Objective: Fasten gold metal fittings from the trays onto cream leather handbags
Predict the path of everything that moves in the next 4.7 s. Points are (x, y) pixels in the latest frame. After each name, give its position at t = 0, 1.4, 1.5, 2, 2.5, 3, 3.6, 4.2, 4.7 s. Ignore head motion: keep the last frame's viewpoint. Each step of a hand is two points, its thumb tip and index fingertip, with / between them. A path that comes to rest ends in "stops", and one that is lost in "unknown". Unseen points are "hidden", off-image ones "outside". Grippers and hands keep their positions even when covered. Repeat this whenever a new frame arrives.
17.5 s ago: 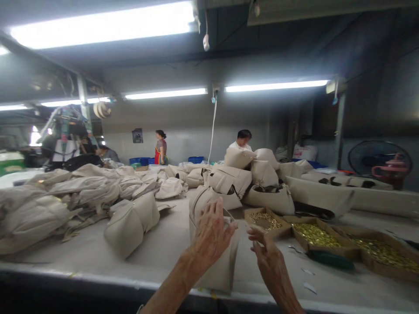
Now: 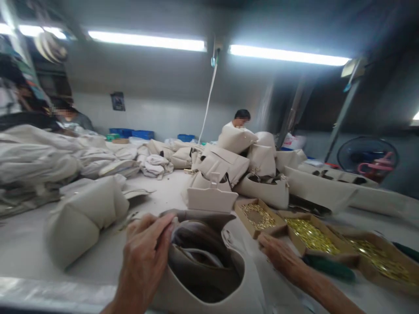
cream leather handbag with gold buckle: (206, 262) (183, 263) (186, 264) (189, 268) (185, 277) (197, 287) (203, 269) stops
left hand: (172, 225)/(177, 215) (161, 225)/(168, 223) (162, 224)/(167, 223) (166, 226)/(168, 227) (137, 246)/(138, 243) (142, 262)/(149, 243) (154, 234)/(158, 234) (154, 231)/(160, 239) (156, 233)/(161, 242)
right hand: (264, 246)/(260, 253) (165, 219)/(172, 224) (164, 220)/(172, 225) (167, 221)/(175, 224) (169, 227)/(172, 230) (161, 241)/(164, 243) (168, 237)/(170, 242) (165, 241)/(166, 246) (165, 239)/(169, 242)

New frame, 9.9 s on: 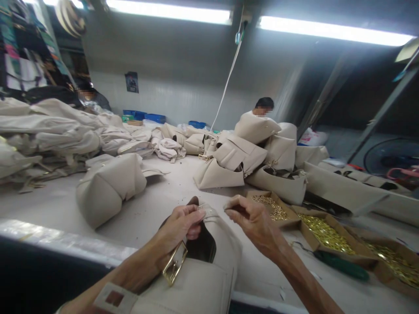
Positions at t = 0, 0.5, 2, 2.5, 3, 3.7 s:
right hand: (228, 212)/(227, 213) (214, 210)/(212, 211) (204, 203)/(214, 214) (205, 208)/(213, 214) (201, 205)/(213, 212) (205, 209)/(210, 211)

